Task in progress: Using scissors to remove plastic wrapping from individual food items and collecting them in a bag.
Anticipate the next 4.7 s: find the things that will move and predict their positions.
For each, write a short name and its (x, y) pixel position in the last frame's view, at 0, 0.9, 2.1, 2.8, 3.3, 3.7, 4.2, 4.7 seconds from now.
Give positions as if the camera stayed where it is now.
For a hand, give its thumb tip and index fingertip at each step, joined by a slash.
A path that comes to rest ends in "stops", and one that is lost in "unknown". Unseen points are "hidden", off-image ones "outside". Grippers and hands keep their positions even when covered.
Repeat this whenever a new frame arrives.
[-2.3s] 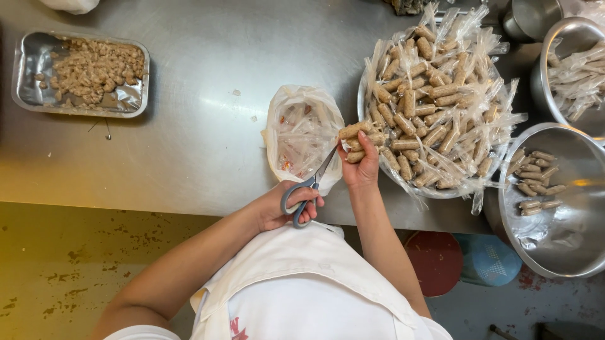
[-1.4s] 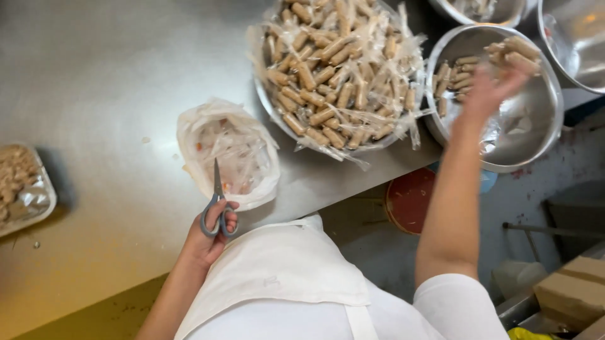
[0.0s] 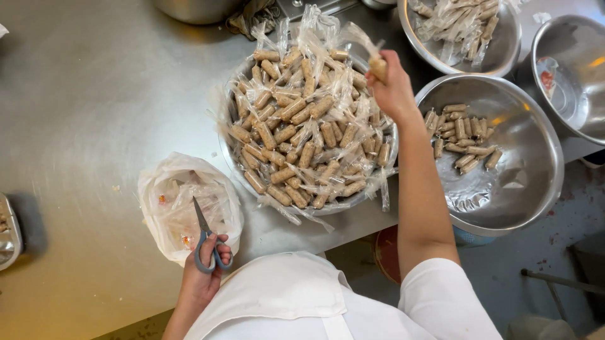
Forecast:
grey-handled scissors: (206, 236) (206, 233) (229, 174) (181, 264) (174, 277) (165, 284) (157, 292) (172, 285)
bunch of wrapped sausages: (377, 66) (331, 135) (297, 177) (292, 91) (214, 210) (214, 226) (215, 227) (210, 235)
left hand: (214, 234)/(225, 238) (214, 234)/(224, 239) (260, 191)/(245, 171) (196, 279)/(196, 261) (176, 303)/(176, 290) (171, 306)/(171, 302) (160, 311)/(165, 309) (174, 303)/(178, 303)
right hand: (369, 85)/(369, 65) (326, 140)/(335, 129) (299, 175)/(292, 153) (271, 118)/(282, 93) (213, 230)/(207, 206) (212, 248)/(220, 228) (216, 247)/(218, 227) (213, 254)/(212, 234)

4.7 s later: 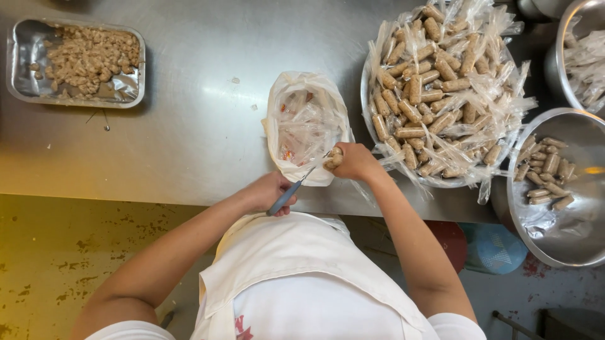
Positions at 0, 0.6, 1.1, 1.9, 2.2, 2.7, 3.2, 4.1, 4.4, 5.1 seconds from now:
grey-handled scissors: (297, 186) (295, 183) (293, 182) (294, 182) (302, 176) (326, 187) (325, 186) (316, 177) stops
bunch of wrapped sausages: (334, 158) (327, 154) (332, 153) (331, 156) (364, 118) (379, 108) (370, 117) (366, 120) (365, 122) (360, 132)
left hand: (297, 202)/(294, 203) (303, 197)/(295, 200) (302, 195)/(292, 199) (296, 197)/(292, 199) (308, 191)/(311, 200) (332, 202)/(332, 211) (333, 200)/(332, 209) (327, 189)/(325, 198) (326, 190)/(324, 199) (323, 188)/(320, 199)
right hand: (333, 175)/(332, 158) (326, 171)/(327, 157) (329, 171)/(333, 157) (342, 164)/(337, 154) (350, 122)/(354, 114) (373, 104)/(375, 93) (365, 114)/(369, 104) (367, 113)/(364, 106) (369, 115)/(365, 111) (358, 125)/(360, 119)

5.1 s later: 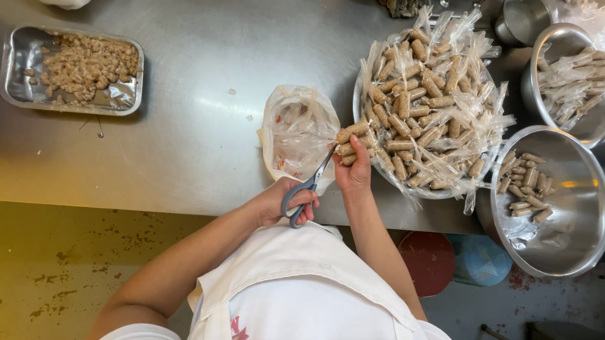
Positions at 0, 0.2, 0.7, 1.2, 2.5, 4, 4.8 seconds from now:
grey-handled scissors: (309, 185) (309, 186) (287, 176) (249, 119) (262, 105) (342, 144) (329, 143)
bunch of wrapped sausages: (354, 142) (357, 141) (446, 156) hidden hidden hidden hidden
bunch of wrapped sausages: hidden hidden hidden hidden hidden (474, 129) (484, 86)
left hand: (318, 194)/(315, 206) (317, 198)/(315, 208) (297, 185)/(295, 193) (266, 136)/(251, 122) (270, 124)/(257, 97) (341, 158)/(340, 134) (332, 159)/(326, 134)
right hand: (351, 135)/(353, 129) (354, 134)/(357, 131) (452, 148)/(453, 146) (363, 170)/(361, 161) (420, 108)/(424, 97) (459, 136)/(471, 136) (462, 97)/(480, 80)

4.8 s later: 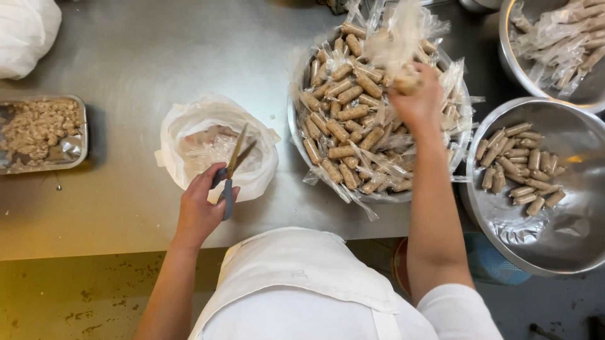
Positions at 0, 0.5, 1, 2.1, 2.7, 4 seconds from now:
grey-handled scissors: (230, 174) (179, 213) (207, 206) (192, 214) (188, 214) (194, 208)
bunch of wrapped sausages: (406, 79) (349, 76) (251, 148) (240, 154) (233, 168) (242, 118)
left hand: (238, 190)/(224, 166) (203, 227)/(190, 199) (208, 232)/(206, 217) (187, 239)/(193, 228) (187, 236)/(194, 230) (204, 218)/(208, 228)
right hand: (386, 95)/(400, 73) (329, 101)/(341, 78) (246, 176)/(243, 150) (243, 167)/(236, 148) (239, 174)/(221, 147) (232, 115)/(238, 105)

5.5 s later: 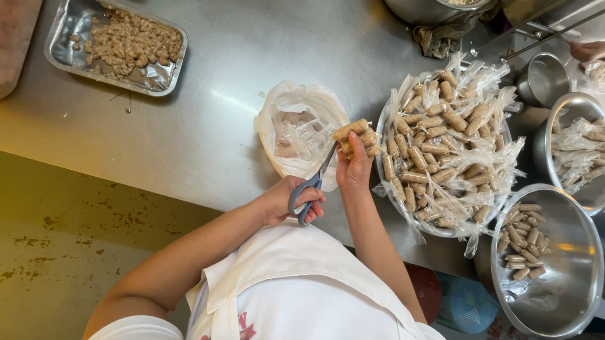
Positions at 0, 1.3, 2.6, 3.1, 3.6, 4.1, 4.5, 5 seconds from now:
grey-handled scissors: (316, 180) (290, 162) (340, 163) (346, 166) (332, 163) (327, 182) (300, 176) (290, 182)
bunch of wrapped sausages: (357, 139) outside hidden hidden hidden hidden hidden hidden
bunch of wrapped sausages: hidden hidden hidden (442, 131) (437, 144) (393, 145) (350, 147) (342, 150)
left hand: (324, 193)/(322, 202) (296, 173)/(300, 181) (350, 171)/(347, 176) (357, 175)/(354, 179) (344, 175)/(338, 179) (330, 203)/(318, 191) (293, 195)/(283, 188) (289, 202)/(275, 200)
right hand: (350, 131)/(362, 130) (565, 198)/outside (485, 124)/(503, 118) (440, 146)/(443, 126) (436, 164)/(440, 145) (381, 161)/(392, 138) (359, 160)/(353, 143) (352, 162)/(344, 145)

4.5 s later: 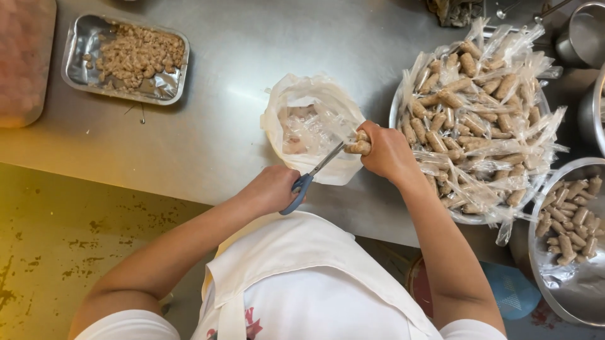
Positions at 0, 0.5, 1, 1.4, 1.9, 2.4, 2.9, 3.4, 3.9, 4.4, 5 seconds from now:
grey-handled scissors: (308, 178) (299, 184) (299, 189) (294, 187) (293, 182) (296, 184) (292, 185) (289, 183) (324, 190) (318, 178) (318, 179)
bunch of wrapped sausages: (358, 144) (350, 146) (347, 148) (347, 150) (342, 151) (337, 155) (331, 158) (332, 160) (382, 109) (382, 116) (376, 118)
left hand: (303, 198)/(293, 191) (299, 204)/(286, 203) (296, 209)/(291, 206) (293, 206)/(287, 205) (294, 203)/(285, 203) (293, 201)/(293, 202) (296, 201)/(291, 205) (289, 196)/(287, 199) (327, 207)/(331, 217) (325, 190)/(326, 201) (324, 191)/(325, 203)
right hand: (368, 156)/(362, 138) (361, 158)/(352, 141) (357, 159)/(350, 143) (357, 161)/(348, 144) (353, 162)/(343, 145) (346, 169)/(333, 141) (345, 172)/(328, 146) (344, 173)/(328, 153) (380, 107)/(378, 90) (375, 109)/(381, 95) (368, 114)/(374, 98)

